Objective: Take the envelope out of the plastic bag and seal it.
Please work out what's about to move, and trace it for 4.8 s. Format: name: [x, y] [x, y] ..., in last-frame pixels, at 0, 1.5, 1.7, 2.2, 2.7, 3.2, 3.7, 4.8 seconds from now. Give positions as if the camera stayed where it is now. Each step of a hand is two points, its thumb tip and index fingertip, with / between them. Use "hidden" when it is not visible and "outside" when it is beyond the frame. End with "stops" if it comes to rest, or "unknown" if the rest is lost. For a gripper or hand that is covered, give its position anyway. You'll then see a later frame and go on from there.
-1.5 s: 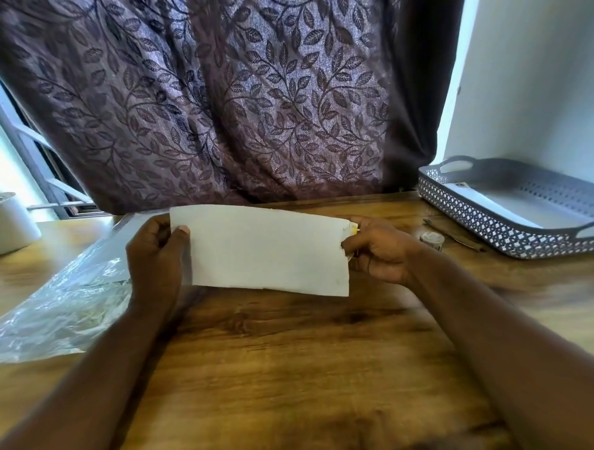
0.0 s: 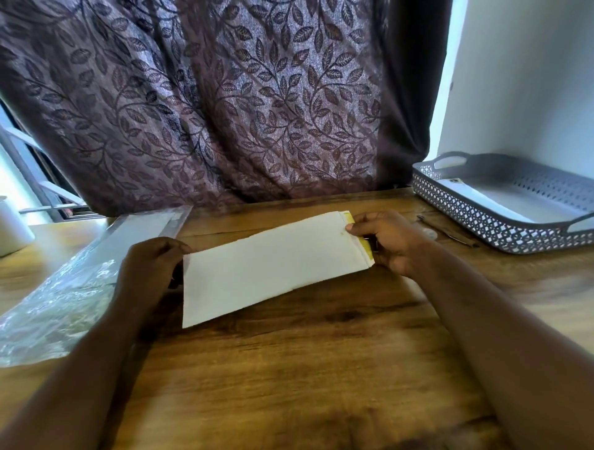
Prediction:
long white envelope: [276, 264] [263, 295] [264, 294] [248, 286] [266, 241] [264, 240] [240, 237] [218, 236]
folded white paper: hidden [322, 233] [322, 233] [322, 233] [321, 238] [320, 242] [320, 246] [355, 173]
left hand: [182, 247]/[192, 249] [298, 226]/[302, 229] [301, 226]/[304, 230] [305, 221]/[305, 227] [325, 259]/[305, 195] [310, 268]/[302, 192] [278, 264]/[249, 183] [266, 253]/[222, 181]
right hand: [346, 229]/[342, 228] [323, 248]/[325, 260] [310, 251]/[320, 250] [310, 245]/[299, 252] [330, 210]/[315, 219] [348, 179]/[311, 210] [329, 245]/[343, 222] [395, 178]/[398, 174]

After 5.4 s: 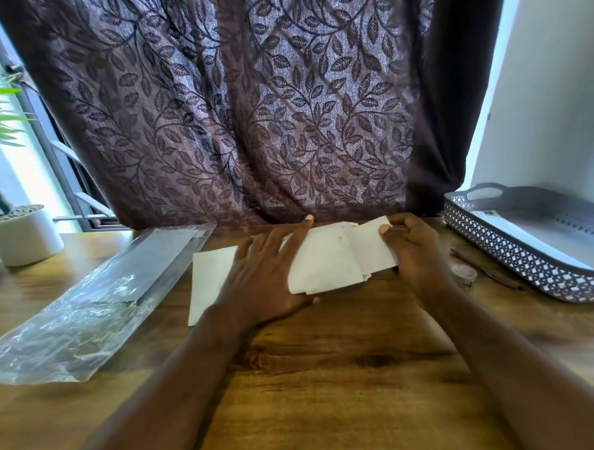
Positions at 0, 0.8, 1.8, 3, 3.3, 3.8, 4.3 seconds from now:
long white envelope: [281, 269] [284, 270] [284, 268] [317, 337] [317, 333] [307, 341] [313, 350]
left hand: [323, 301]/[303, 216] [325, 295]/[299, 213] [326, 297]/[301, 216] [314, 271]/[316, 265] [314, 268]/[318, 264] [320, 270]/[323, 269] [320, 282]/[325, 276]
right hand: [384, 225]/[380, 227] [361, 234]/[350, 245] [351, 234]/[339, 243] [341, 252]/[338, 259] [347, 260]/[339, 256] [339, 276]/[337, 270] [332, 281]/[335, 276]

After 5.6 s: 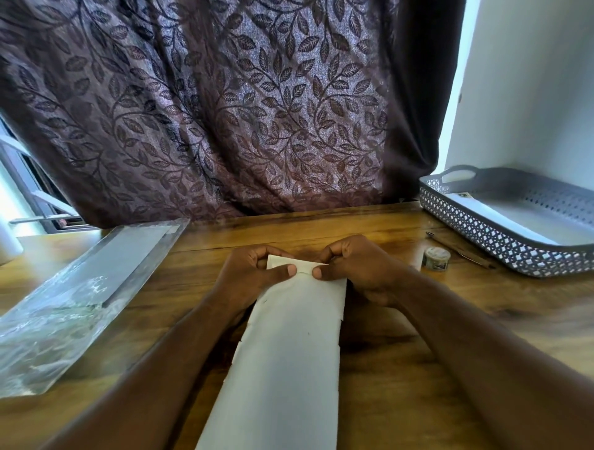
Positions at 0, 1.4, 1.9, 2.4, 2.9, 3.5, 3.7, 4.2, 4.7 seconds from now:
long white envelope: [290, 341] [262, 274] [318, 279] [322, 314] [324, 327] stops
small roll of stamp stickers: [436, 259] [436, 259] [436, 259] [436, 259] [435, 258] [433, 257] [385, 258] [348, 267] [350, 271]
right hand: [314, 276]/[314, 272] [306, 237]/[295, 234] [339, 230]/[332, 236] [326, 264]/[336, 262] [386, 234]/[387, 226] [418, 261]/[442, 257] [379, 267]/[384, 254] [355, 282]/[344, 254] [358, 291]/[345, 252]

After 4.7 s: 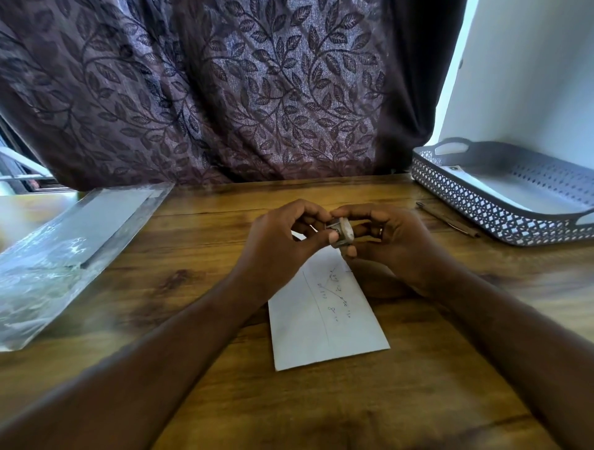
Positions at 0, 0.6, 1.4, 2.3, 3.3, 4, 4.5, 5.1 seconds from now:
small roll of stamp stickers: [342, 232] [340, 234] [344, 236] [344, 235] [344, 232] [380, 213] [429, 224] [427, 225]
small stamp sticker: hidden hidden hidden hidden hidden [322, 227] [340, 241] [338, 246]
left hand: [332, 234]/[329, 217] [327, 232]/[322, 231] [326, 244]/[324, 234] [338, 234]/[331, 225] [331, 236]/[327, 227] [318, 226]/[322, 228] [333, 239]/[330, 239] [330, 245]/[332, 238]
right hand: [348, 254]/[336, 215] [340, 253]/[331, 218] [344, 258]/[338, 221] [341, 259]/[338, 224] [342, 251]/[339, 222] [376, 226]/[379, 201] [416, 228]/[438, 207] [338, 233]/[342, 253]

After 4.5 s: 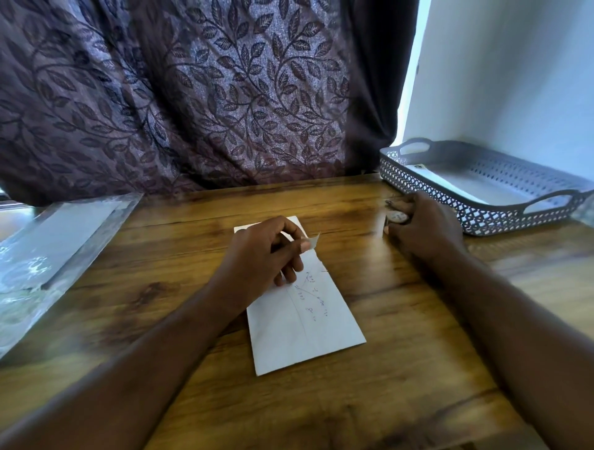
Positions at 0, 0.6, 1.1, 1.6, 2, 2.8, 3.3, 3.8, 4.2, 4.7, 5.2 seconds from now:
long white envelope: [291, 288] [291, 288] [291, 287] [293, 307] [281, 335] [291, 325] stops
small stamp sticker: [313, 242] [310, 247] [302, 235] [288, 236] [300, 225] [277, 244] [277, 245] [278, 245] [285, 244] stops
left hand: [307, 241]/[303, 241] [304, 247]/[305, 240] [283, 244]/[277, 219] [277, 243]/[270, 234] [286, 255]/[267, 232] [292, 253]/[267, 245] [293, 253]/[274, 228] [290, 252]/[277, 240] [290, 254]/[276, 240] [290, 251]/[284, 249] [287, 253]/[283, 247]
right hand: [385, 226]/[404, 204] [311, 235]/[316, 254] [308, 230]/[310, 235] [293, 228]/[296, 234] [302, 222]/[304, 232] [276, 238]/[301, 247] [276, 246]/[296, 241] [274, 238]/[298, 234] [281, 237]/[300, 229] [285, 242]/[299, 228] [279, 234]/[305, 225]

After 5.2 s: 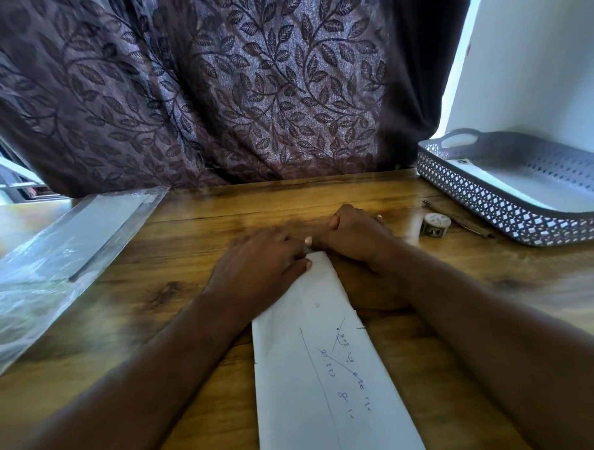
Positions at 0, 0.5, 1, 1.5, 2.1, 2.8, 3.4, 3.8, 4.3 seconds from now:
long white envelope: [309, 336] [309, 336] [309, 336] [314, 305] [318, 257] [431, 185] [536, 164] [523, 181] [517, 182]
small stamp sticker: [309, 247] [310, 249] [310, 249] [301, 209] [303, 171] [424, 104] [533, 123] [531, 130] [527, 141]
left hand: [310, 257]/[306, 250] [311, 258]/[304, 252] [268, 252]/[258, 249] [246, 225]/[246, 219] [284, 240]/[292, 230] [376, 195]/[402, 218] [512, 203]/[512, 229] [515, 221]/[515, 219] [489, 215]/[492, 196]
right hand: [303, 235]/[331, 225] [332, 231]/[334, 223] [314, 305]/[318, 260] [319, 282]/[334, 233] [354, 242]/[354, 248] [505, 234]/[493, 222] outside [572, 183]/[582, 184] [577, 164]/[564, 168]

